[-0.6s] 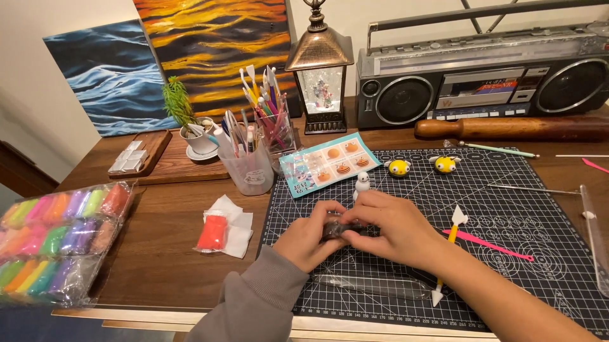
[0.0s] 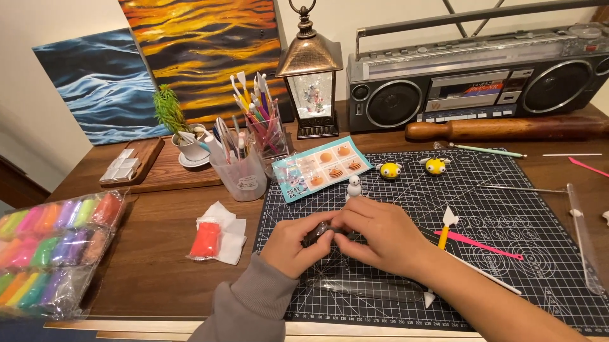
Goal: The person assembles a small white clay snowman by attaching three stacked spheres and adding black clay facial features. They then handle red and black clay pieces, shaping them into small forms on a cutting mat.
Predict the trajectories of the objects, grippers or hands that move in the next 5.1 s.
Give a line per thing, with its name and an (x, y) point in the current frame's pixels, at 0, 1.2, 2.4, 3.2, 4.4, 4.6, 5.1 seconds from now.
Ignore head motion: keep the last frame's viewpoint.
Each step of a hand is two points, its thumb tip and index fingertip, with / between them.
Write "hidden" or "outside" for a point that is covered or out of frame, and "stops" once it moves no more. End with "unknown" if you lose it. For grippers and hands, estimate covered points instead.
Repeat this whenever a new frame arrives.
black clay in clear plastic wrapper: (322, 232) (318, 228) (311, 244) (308, 273) stops
small black clay piece: hidden (337, 221) (434, 176) outside outside outside outside
left hand: (331, 233)/(340, 216) (325, 228)/(320, 221) (314, 214)/(309, 199) outside outside outside outside
right hand: (336, 234)/(339, 233) (348, 221)/(351, 219) (426, 193)/(431, 167) outside outside outside outside

